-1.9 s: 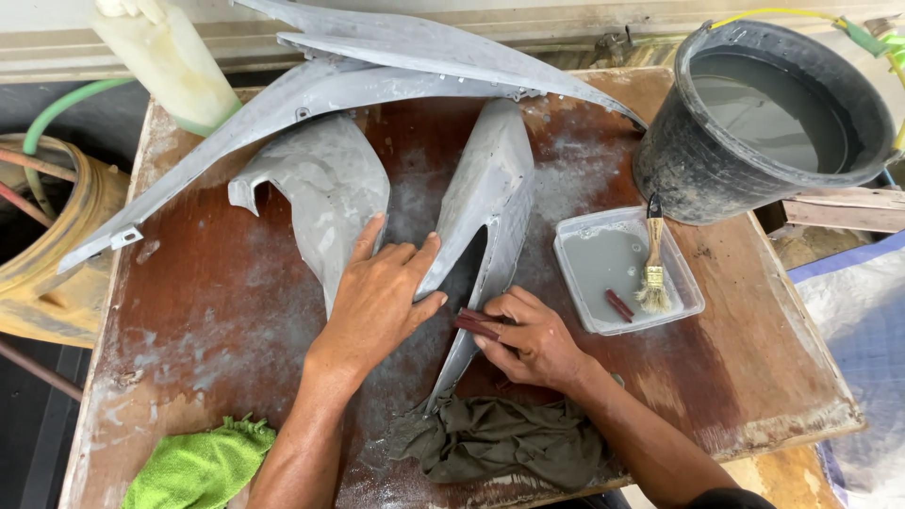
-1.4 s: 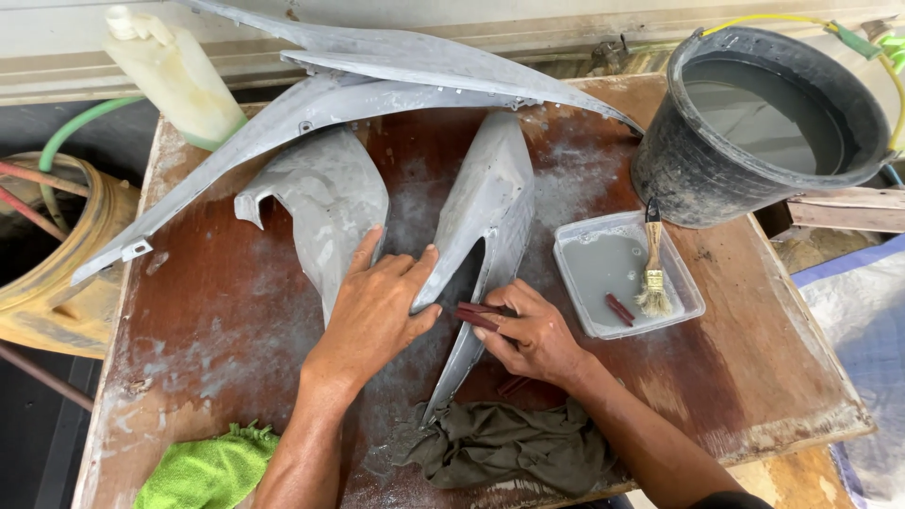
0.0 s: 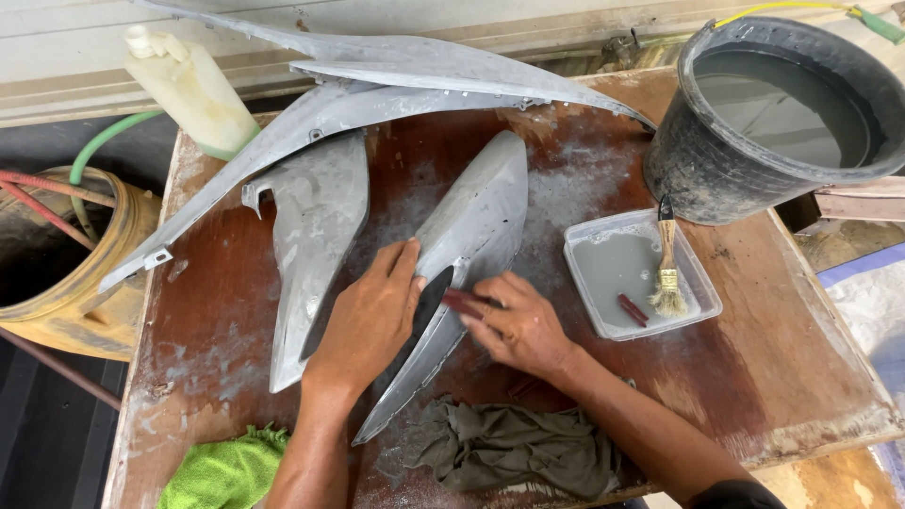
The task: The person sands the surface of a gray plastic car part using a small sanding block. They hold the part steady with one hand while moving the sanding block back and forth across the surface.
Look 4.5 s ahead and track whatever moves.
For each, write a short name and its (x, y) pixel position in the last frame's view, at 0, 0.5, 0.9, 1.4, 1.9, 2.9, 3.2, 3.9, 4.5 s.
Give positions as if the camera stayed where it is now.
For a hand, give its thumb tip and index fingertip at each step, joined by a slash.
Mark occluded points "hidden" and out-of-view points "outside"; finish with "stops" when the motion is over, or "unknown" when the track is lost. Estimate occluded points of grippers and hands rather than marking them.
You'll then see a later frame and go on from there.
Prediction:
dark red sanding block: (465, 304) (474, 274) (478, 279) (473, 277) (480, 280) (474, 280) (486, 266) (496, 255) (501, 250)
left hand: (418, 280)/(415, 244) (421, 284)/(419, 244) (422, 286)/(422, 245) (422, 288)/(422, 247) (423, 289)/(425, 249) (411, 280)/(424, 250) (417, 282)/(424, 251) (427, 302)/(421, 251) (416, 287)/(423, 252)
right hand: (464, 313)/(465, 303) (471, 288)/(472, 280) (473, 290)/(476, 285) (468, 287)/(470, 281) (475, 291)/(477, 285) (470, 294)/(469, 283) (485, 278)/(481, 268) (492, 266)/(491, 261) (497, 266)/(494, 262)

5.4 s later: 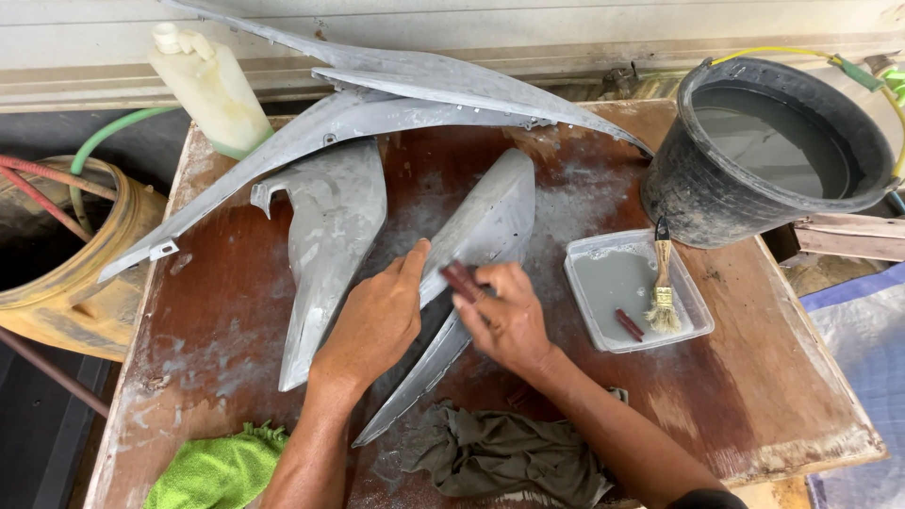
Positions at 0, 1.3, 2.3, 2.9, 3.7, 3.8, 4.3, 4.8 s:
gray forked plastic panel: (468, 260) (470, 255) (473, 233) (471, 234) (461, 244) (461, 242) (461, 243) (472, 234)
dark red sanding block: (460, 280) (449, 280) (470, 258) (452, 274) (460, 265) (459, 265) (460, 266) (466, 264)
right hand: (457, 298)/(458, 293) (448, 295)/(446, 288) (468, 269)/(468, 265) (449, 286)/(447, 277) (457, 273)/(452, 264) (457, 274)/(452, 265) (458, 278)/(456, 269) (461, 279)/(460, 267)

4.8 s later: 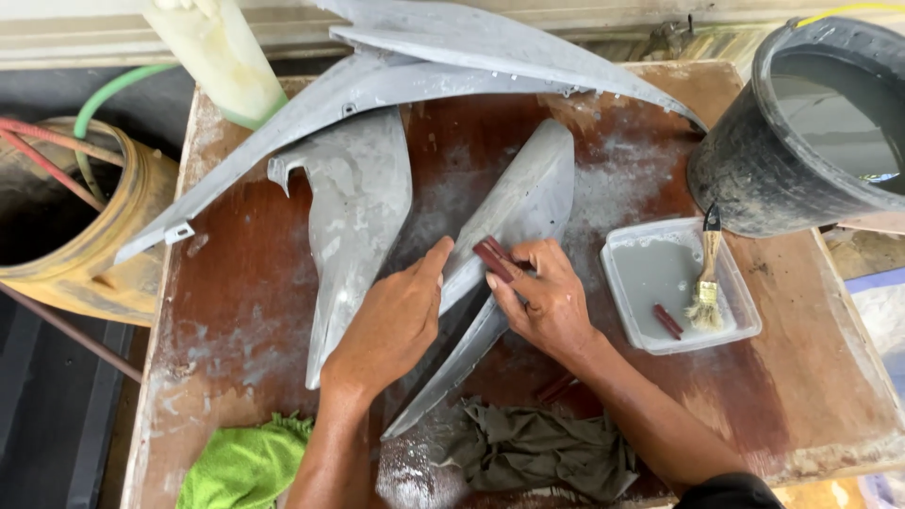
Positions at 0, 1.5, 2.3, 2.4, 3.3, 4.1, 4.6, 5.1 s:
gray forked plastic panel: (506, 229) (499, 242) (496, 246) stops
dark red sanding block: (496, 259) (501, 307) (501, 317) (490, 336) (511, 298) (512, 291) stops
left hand: (423, 283)/(445, 240) (458, 271)/(445, 230) stops
right hand: (490, 276)/(489, 262) (501, 321)/(494, 302) (500, 326)/(500, 318) (492, 347)/(488, 335) (511, 308)/(504, 290) (511, 305)/(506, 288) (511, 296)/(505, 278) (510, 303)/(505, 284)

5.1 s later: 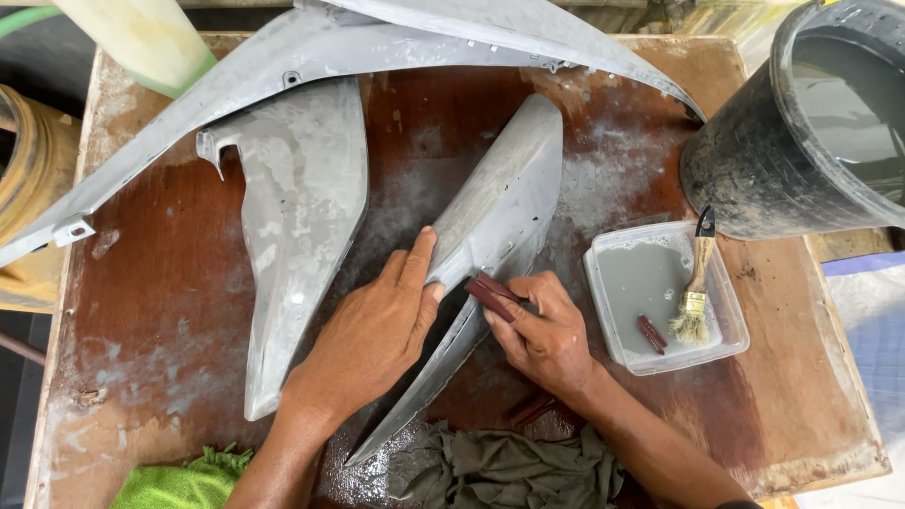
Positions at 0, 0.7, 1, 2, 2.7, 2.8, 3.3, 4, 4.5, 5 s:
dark red sanding block: (492, 297) (487, 302) (482, 316) (473, 337) (438, 382) (474, 328) (493, 291) (522, 252) (500, 271) (512, 256)
right hand: (491, 313)/(486, 293) (488, 317)/(481, 297) (480, 326)/(472, 308) (473, 350)/(468, 339) (443, 389)/(430, 374) (472, 339)/(470, 323) (492, 306)/(486, 289) (513, 272)/(510, 258) (497, 290)/(493, 271) (508, 267)/(501, 252)

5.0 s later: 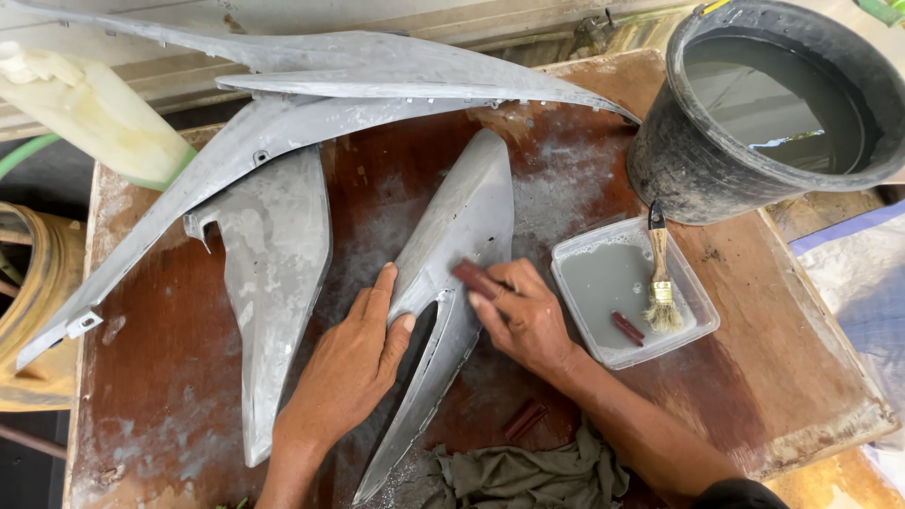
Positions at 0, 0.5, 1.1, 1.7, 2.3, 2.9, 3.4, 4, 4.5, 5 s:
gray forked plastic panel: (443, 284) (441, 282) (416, 302) (414, 319) (423, 315) stops
dark red sanding block: (478, 281) (489, 257) (481, 269) (476, 282) (471, 303) (479, 275) (458, 308) (464, 285) (462, 276) (443, 288)
left hand: (404, 316)/(381, 273) (415, 330)/(382, 270) (373, 361)/(360, 286) (393, 325)/(354, 288) (412, 333)/(359, 285) stops
right hand: (476, 292)/(468, 279) (486, 276)/(482, 268) (479, 289)/(476, 277) (477, 303)/(472, 291) (471, 323)/(463, 306) (479, 295)/(476, 287) (461, 323)/(447, 297) (466, 300)/(459, 296) (463, 294)/(461, 296) (447, 302)/(435, 294)

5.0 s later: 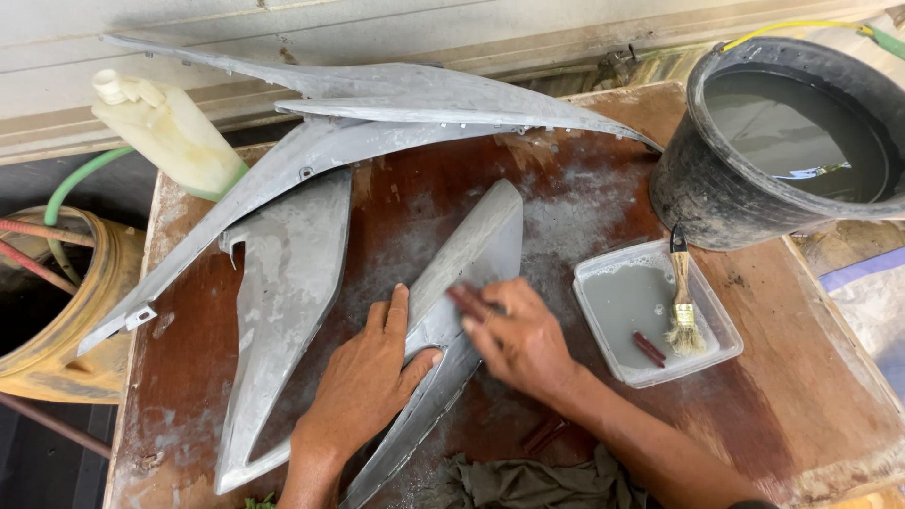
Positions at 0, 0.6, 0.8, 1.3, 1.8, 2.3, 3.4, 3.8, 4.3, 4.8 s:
gray forked plastic panel: (448, 331) (448, 334) (449, 334) (447, 334) (449, 334) (448, 338) (434, 351) (432, 352) (437, 346) (438, 346)
dark red sanding block: (468, 301) (464, 290) (465, 283) (451, 296) (462, 270) (451, 266) (413, 322) (419, 317) (443, 289) (463, 277)
left hand: (434, 348)/(393, 294) (435, 352)/(395, 296) (434, 352)/(396, 296) (434, 354)/(396, 296) (435, 353)/(395, 297) (438, 356)/(389, 293) (408, 367)/(366, 385) stops
right hand: (471, 315)/(460, 307) (467, 303)/(459, 294) (469, 299)/(459, 290) (455, 313)/(438, 297) (465, 283)/(462, 284) (459, 285)/(440, 273) (424, 339)/(406, 331) (431, 337)/(409, 322) (447, 304)/(439, 303) (461, 296)/(452, 284)

